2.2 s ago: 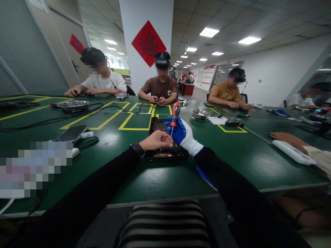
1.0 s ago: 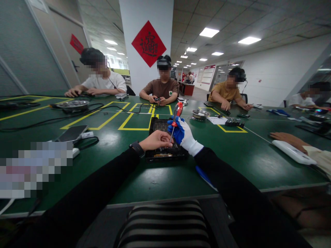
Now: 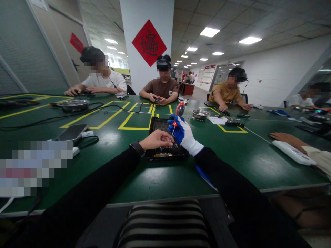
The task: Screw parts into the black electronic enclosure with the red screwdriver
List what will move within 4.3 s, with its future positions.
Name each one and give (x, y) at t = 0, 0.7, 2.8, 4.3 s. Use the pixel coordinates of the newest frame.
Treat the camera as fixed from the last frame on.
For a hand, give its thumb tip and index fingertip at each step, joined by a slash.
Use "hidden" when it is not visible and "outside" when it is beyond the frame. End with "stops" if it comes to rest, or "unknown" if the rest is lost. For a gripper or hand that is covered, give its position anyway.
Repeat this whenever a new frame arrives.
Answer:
red and black screwdriver: (176, 122) (176, 122) (188, 125) hidden
left hand: (173, 146)/(174, 142) (173, 144)/(175, 142) (167, 131)/(168, 128) (166, 131)/(169, 130)
right hand: (178, 118)/(174, 116) (179, 118)/(173, 116) (186, 127)/(186, 123) (175, 142)/(176, 136)

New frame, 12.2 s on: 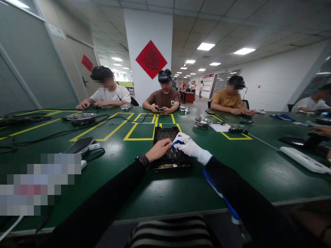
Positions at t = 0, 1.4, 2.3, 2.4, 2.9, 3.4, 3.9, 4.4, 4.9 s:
left hand: (173, 144)/(170, 149) (172, 145)/(171, 147) (173, 147)/(172, 145) (173, 147)/(172, 146) (175, 148)/(172, 147) (176, 149)/(173, 147) (171, 142)/(173, 139) stops
right hand: (176, 145)/(177, 147) (176, 146)/(174, 144) (175, 144)/(175, 143) (175, 145)/(175, 144) (176, 145)/(173, 138) (176, 146)/(172, 139) (178, 152)/(174, 149) (177, 160)/(176, 158) (177, 161)/(175, 160)

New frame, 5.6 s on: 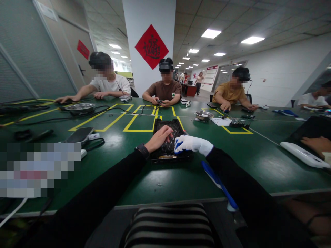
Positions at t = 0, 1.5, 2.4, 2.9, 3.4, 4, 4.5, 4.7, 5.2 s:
red and black screwdriver: (185, 132) (189, 138) (178, 125) (184, 124) (188, 124) (184, 119) (182, 122) stops
left hand: (171, 129)/(173, 133) (173, 133)/(172, 136) (166, 125)/(173, 131) (167, 125)/(170, 137) (176, 141)/(175, 143) (178, 143)/(177, 145) (178, 146)/(177, 148) stops
right hand: (176, 153)/(175, 152) (187, 136)/(186, 135) (188, 123)/(184, 120) (194, 122)/(192, 116) (197, 113)/(194, 109) (186, 119)/(180, 118) (183, 122)/(179, 124) (184, 122)/(176, 124) (184, 122)/(177, 124)

